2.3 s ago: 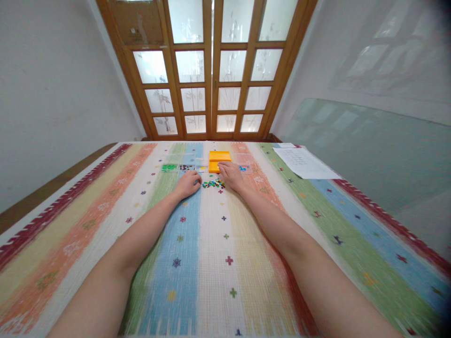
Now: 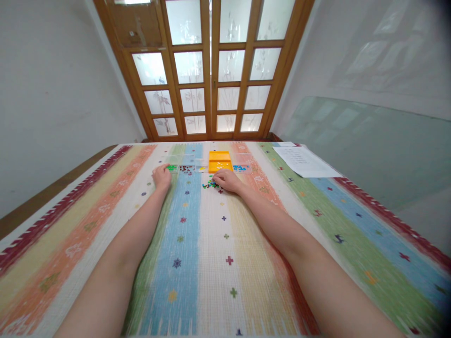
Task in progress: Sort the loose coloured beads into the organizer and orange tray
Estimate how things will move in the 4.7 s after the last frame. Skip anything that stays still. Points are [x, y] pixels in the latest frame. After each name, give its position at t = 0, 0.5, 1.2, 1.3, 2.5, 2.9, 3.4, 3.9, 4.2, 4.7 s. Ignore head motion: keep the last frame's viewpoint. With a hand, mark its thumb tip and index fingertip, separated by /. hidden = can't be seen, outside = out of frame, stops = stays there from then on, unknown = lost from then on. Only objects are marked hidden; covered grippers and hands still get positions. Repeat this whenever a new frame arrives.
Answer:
small blue bead: [214, 178] [220, 171] [237, 165] [236, 165] hidden hidden hidden hidden hidden hidden
left hand: [166, 171]/[170, 166] [168, 172]/[170, 164] [188, 174]/[194, 171] [190, 176]/[196, 173] [208, 181]/[213, 180] [204, 179]/[208, 181] [200, 175]/[204, 176] [170, 165]/[176, 165] [172, 166]/[176, 165] [187, 171]/[191, 170]
right hand: [212, 178]/[214, 184] [223, 168]/[220, 173] [242, 160]/[237, 165] [238, 161]/[234, 166] [218, 171]/[218, 178] [212, 180]/[213, 185] [211, 181]/[212, 186] unknown

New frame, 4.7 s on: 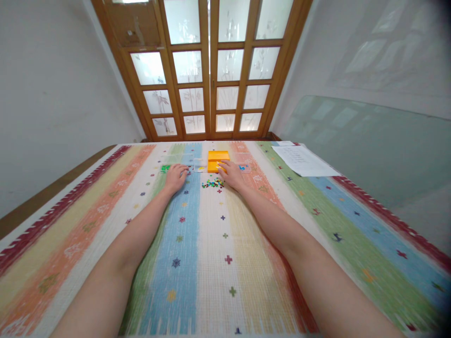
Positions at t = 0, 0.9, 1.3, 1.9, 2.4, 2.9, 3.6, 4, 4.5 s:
left hand: [187, 171]/[190, 170] [191, 174]/[195, 175] [191, 175]/[195, 175] [197, 181]/[199, 182] [193, 178]/[194, 180] [194, 179]/[196, 180] [196, 180]/[198, 182] [207, 188]/[211, 191] [206, 185]/[210, 183]
right hand: [220, 169]/[217, 166] [203, 187]/[201, 188] [206, 181]/[204, 182] [237, 159]/[234, 165] [203, 186]/[202, 189] [203, 184]/[201, 187] [209, 175]/[205, 176] [240, 156]/[235, 160] [242, 160]/[239, 164]

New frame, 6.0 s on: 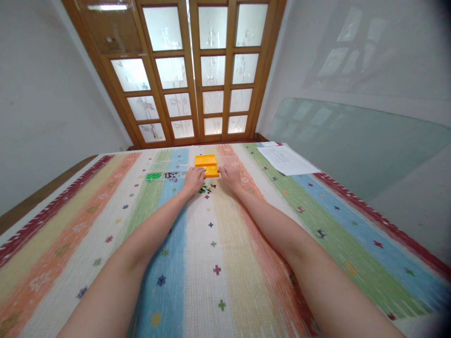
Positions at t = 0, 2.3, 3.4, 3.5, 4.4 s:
left hand: [204, 173]/[207, 172] [156, 180]/[159, 177] [190, 189]/[195, 184] [194, 188]/[199, 184] [201, 184]/[206, 183]
right hand: [221, 168]/[219, 174] [216, 179]/[215, 183] [207, 182]/[205, 183] stops

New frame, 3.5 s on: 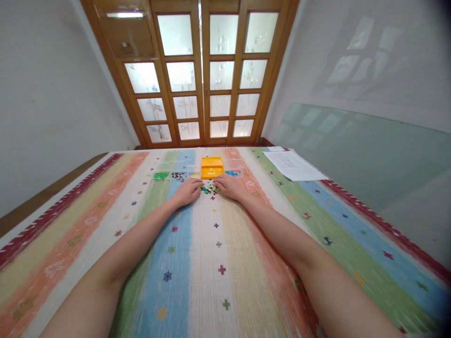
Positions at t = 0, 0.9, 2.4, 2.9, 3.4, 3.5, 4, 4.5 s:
left hand: [201, 189]/[206, 185] [207, 185]/[212, 184] [193, 175]/[198, 173] [158, 166]/[164, 164] unknown
right hand: [215, 183]/[212, 184] [216, 182]/[215, 185] [217, 192]/[213, 195] stops

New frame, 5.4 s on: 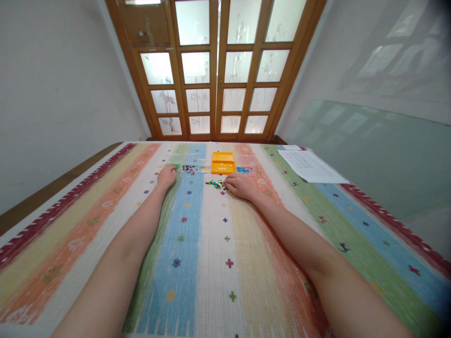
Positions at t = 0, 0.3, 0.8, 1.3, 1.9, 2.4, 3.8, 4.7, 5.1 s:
small green bead: hidden hidden hidden hidden hidden hidden hidden [210, 182] [203, 173]
left hand: [173, 172]/[178, 169] [176, 170]/[183, 165] [186, 173]/[191, 167] [196, 175]/[202, 171] [205, 182]/[211, 180] [206, 184]/[208, 184] [185, 166]/[185, 165] [209, 185]/[211, 185] [203, 179]/[205, 179]
right hand: [226, 184]/[224, 187] [226, 184]/[224, 187] [228, 179]/[224, 182] [228, 185]/[224, 188] [232, 178]/[227, 178] [244, 170]/[241, 168] [235, 176]/[230, 175] stops

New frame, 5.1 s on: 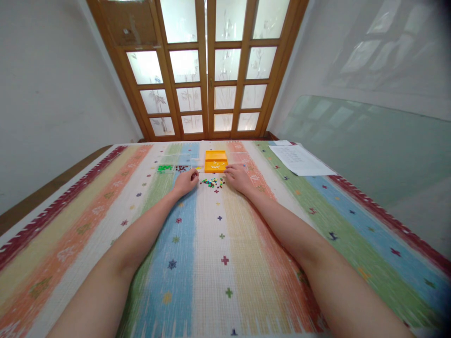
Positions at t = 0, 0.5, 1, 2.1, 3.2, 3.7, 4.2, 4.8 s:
small green bead: [197, 173] [168, 165] hidden hidden hidden hidden hidden hidden
small dark red bead: hidden hidden hidden [201, 182] [179, 166] hidden hidden hidden
left hand: [197, 178]/[199, 178] [168, 167]/[169, 164] [188, 173]/[191, 172] [201, 186]/[201, 186] [181, 168]/[180, 163] [183, 170]/[185, 165] [189, 174]/[193, 171] [199, 179]/[203, 178]
right hand: [227, 174]/[223, 174] [226, 174]/[222, 174] [217, 180]/[213, 179] [212, 182]/[209, 184] [209, 186]/[204, 184] [208, 183]/[203, 182] [203, 168]/[198, 165] [216, 180]/[214, 182]

